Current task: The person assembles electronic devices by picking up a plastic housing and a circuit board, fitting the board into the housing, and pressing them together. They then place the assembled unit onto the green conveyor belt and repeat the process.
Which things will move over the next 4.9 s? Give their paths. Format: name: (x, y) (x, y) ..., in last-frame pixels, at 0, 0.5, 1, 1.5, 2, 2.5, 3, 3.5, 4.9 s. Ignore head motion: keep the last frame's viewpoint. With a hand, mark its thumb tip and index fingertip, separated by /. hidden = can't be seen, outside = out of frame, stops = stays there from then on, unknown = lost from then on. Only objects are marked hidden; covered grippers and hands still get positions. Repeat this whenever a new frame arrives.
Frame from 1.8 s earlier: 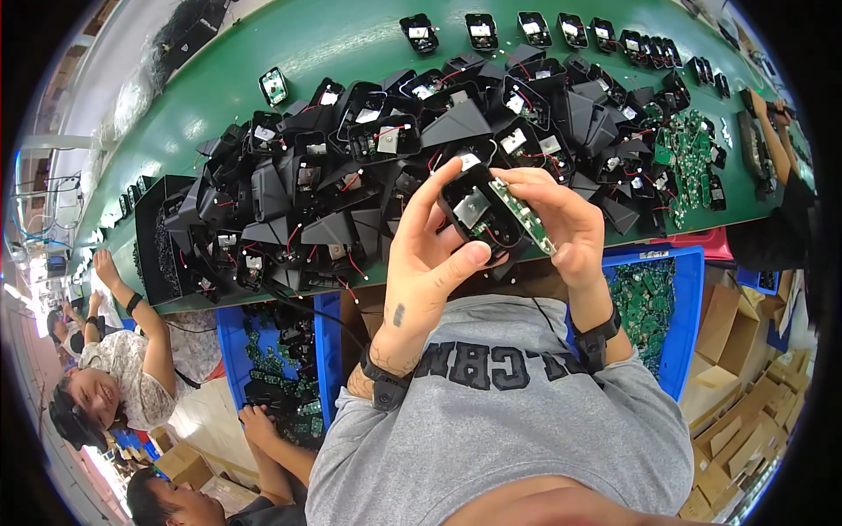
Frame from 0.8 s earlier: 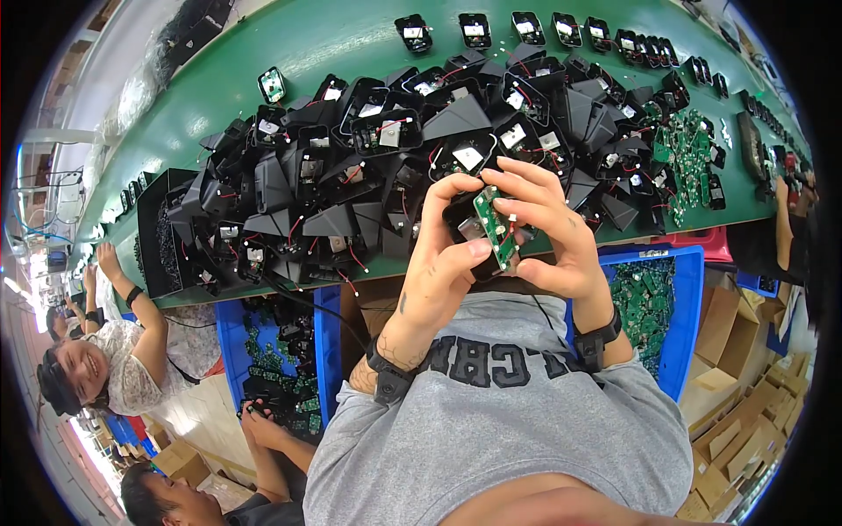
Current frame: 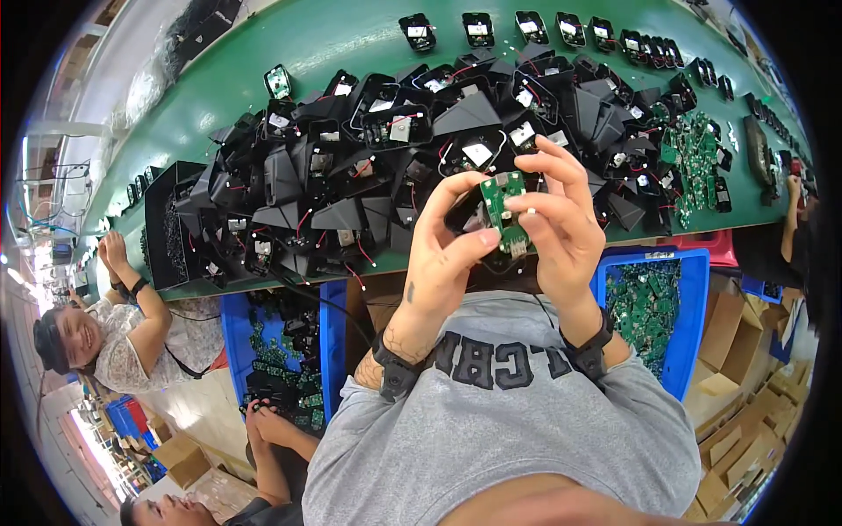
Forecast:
black plastic housing: (487, 224) (476, 218) (476, 234) (494, 228) (477, 225) (472, 200) (487, 225) (490, 218) (515, 213)
left hand: (490, 236)/(484, 177) (478, 213)/(474, 177) (491, 218)/(479, 188) (489, 221)/(502, 208) (488, 217)/(475, 175) (478, 226)/(455, 162) (504, 237)/(493, 166) (476, 230)/(473, 154) (516, 242)/(489, 145)
right hand: (519, 214)/(513, 203) (522, 227)/(514, 232) (511, 219)/(510, 222) (511, 219)/(512, 218) (516, 255)/(524, 200) (516, 266)/(530, 205) (519, 259)/(516, 221) (518, 253)/(508, 222) (524, 214)/(518, 166)

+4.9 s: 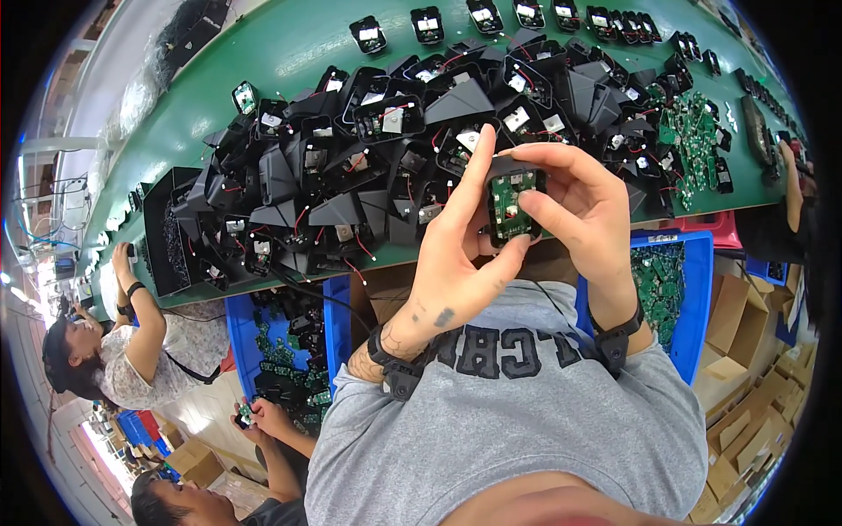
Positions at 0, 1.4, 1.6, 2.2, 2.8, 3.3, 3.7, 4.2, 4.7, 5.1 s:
black plastic housing: (514, 201) (497, 197) (482, 208) (262, 71) (261, 79) (260, 86) stops
green circuit board: (514, 205) (499, 198) (484, 208) (260, 69) (258, 77) (256, 84) stops
black plastic housing: (368, 36) (368, 36) (368, 36) (368, 36) (348, 44) (241, 50) (444, 174) (458, 199) (480, 213) (496, 222)
green circuit board: hidden hidden hidden hidden hidden hidden (635, 149) (551, 191) (519, 199) (524, 202)
left hand: (516, 230)/(484, 131) (502, 226)/(484, 147) (489, 232)/(469, 158) (268, 80)/(260, 59) (346, 49)/(329, 40) (209, 62)/(247, 40) (402, 164)/(438, 132) (436, 201)/(444, 152) (455, 213)/(470, 164) (473, 224)/(484, 169)
right hand: (523, 201)/(515, 152) (526, 184)/(524, 138) (511, 193)/(511, 148) (724, 176)/(716, 157) (722, 176)/(724, 171) (716, 181)/(723, 179) (645, 175)/(638, 123) (579, 258)/(541, 130) (535, 270)/(520, 145) (545, 264)/(520, 148)

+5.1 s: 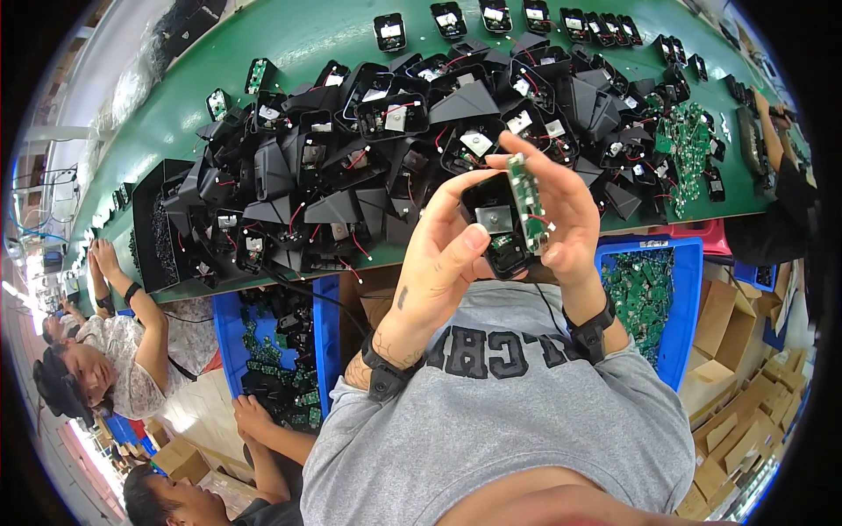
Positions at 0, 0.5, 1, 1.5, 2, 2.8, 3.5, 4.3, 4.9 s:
black plastic housing: (499, 224) (490, 227) (467, 221) (473, 215) (470, 218) (460, 226) (457, 220) (475, 228) (477, 223)
green circuit board: (528, 205) (494, 216) (474, 218) (485, 212) (483, 209) (483, 214) (473, 216) (491, 229) (478, 223)
left hand: (478, 225)/(486, 171) (497, 236)/(491, 170) (468, 223)/(461, 156) (476, 222)/(453, 159) (483, 221)/(459, 173) (481, 223)/(468, 196) (469, 229)/(443, 173) (485, 229)/(473, 157) (495, 257)/(470, 153)
right hand: (547, 267)/(524, 152) (506, 242)/(505, 219) (582, 167)/(596, 137) (505, 232)/(508, 215) (509, 227)/(510, 220) (500, 222)/(509, 217) (504, 253)/(503, 201) (503, 264)/(494, 220) (500, 269)/(478, 225)

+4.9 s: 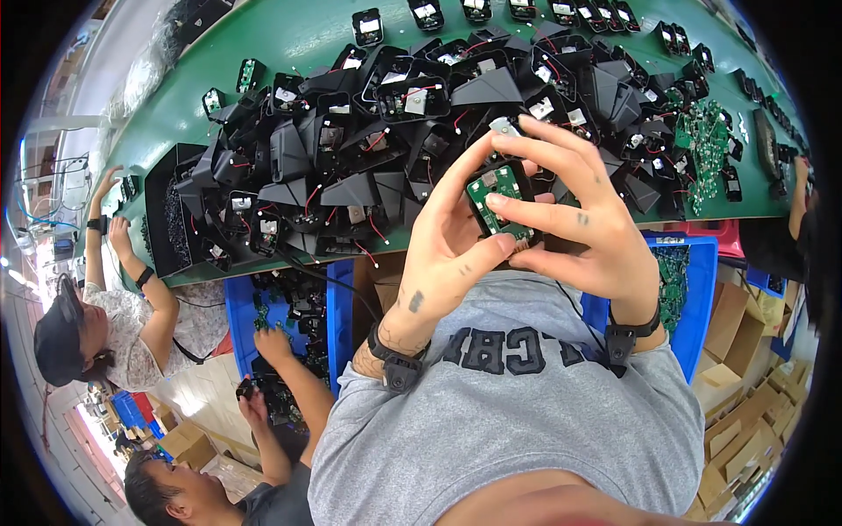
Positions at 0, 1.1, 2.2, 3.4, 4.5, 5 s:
black plastic housing: (501, 206) (512, 205) (522, 205) (523, 150) (290, 156) (274, 183)
green circuit board: (501, 208) (525, 207) (525, 205) hidden hidden hidden
left hand: (518, 243)/(494, 136) (510, 234)/(507, 134) (536, 243)/(505, 131) (499, 182)/(508, 119) (288, 132)/(237, 102) (236, 166)/(239, 144)
right hand: (521, 257)/(502, 209) (539, 237)/(533, 162) (555, 234)/(540, 170) (530, 143)/(521, 104) (684, 226)/(668, 198) (543, 229)/(538, 217)

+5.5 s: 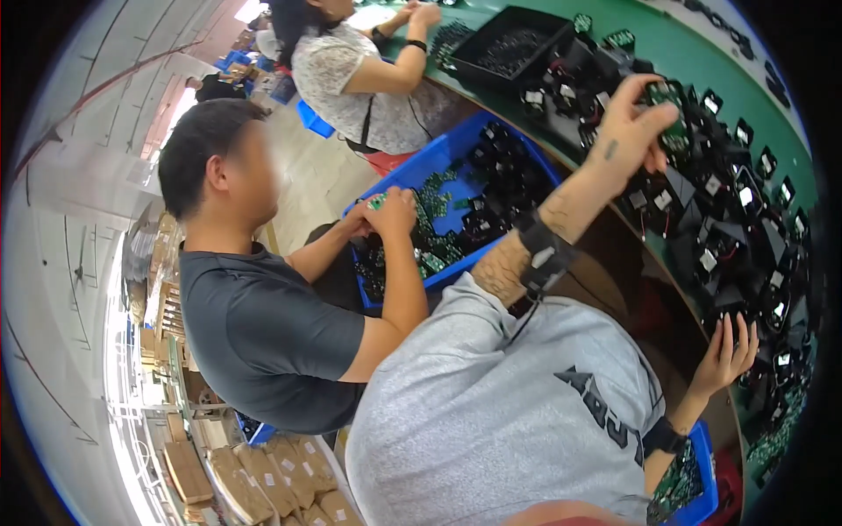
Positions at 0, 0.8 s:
black plastic housing: (666, 118) (672, 41)
green circuit board: (668, 116) (672, 41)
left hand: (674, 117)/(667, 93) (676, 43)/(676, 33)
right hand: (727, 325)/(734, 315) (708, 340)/(716, 326)

